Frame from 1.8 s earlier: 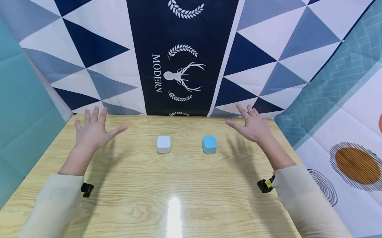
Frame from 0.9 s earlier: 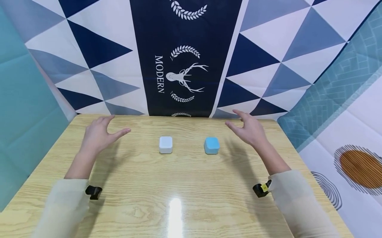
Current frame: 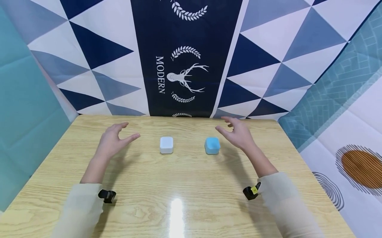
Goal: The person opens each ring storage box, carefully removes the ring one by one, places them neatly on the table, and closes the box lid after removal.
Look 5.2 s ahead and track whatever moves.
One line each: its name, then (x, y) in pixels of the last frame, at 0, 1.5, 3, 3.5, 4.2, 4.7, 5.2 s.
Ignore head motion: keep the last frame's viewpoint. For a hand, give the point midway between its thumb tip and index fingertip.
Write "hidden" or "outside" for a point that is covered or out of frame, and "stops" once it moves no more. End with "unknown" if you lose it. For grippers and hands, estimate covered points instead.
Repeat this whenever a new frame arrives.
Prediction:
left hand: (138, 128) (150, 134) (161, 141) (166, 143) (168, 145) stops
right hand: (225, 122) (210, 131) (192, 138) (187, 140) (180, 142) (176, 142) (173, 143)

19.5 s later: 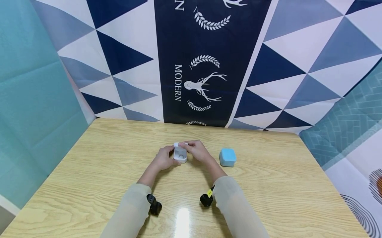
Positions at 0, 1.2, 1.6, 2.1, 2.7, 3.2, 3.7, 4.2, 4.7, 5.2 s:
right hand: (185, 144) (186, 144) (186, 144) (187, 145) (188, 142) (193, 148) (193, 149) (189, 151) (187, 154) (186, 155)

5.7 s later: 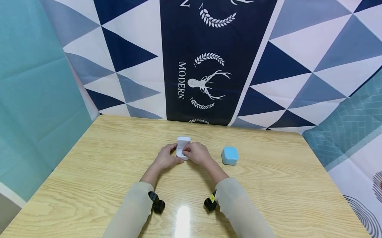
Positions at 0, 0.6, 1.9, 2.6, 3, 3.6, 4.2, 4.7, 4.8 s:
silver ring: (184, 153) (184, 154) (185, 155) (182, 159) (181, 162) (178, 164) (178, 167) stops
right hand: (189, 153) (189, 151) (190, 153) (188, 158) (186, 161) (184, 163) (183, 165) stops

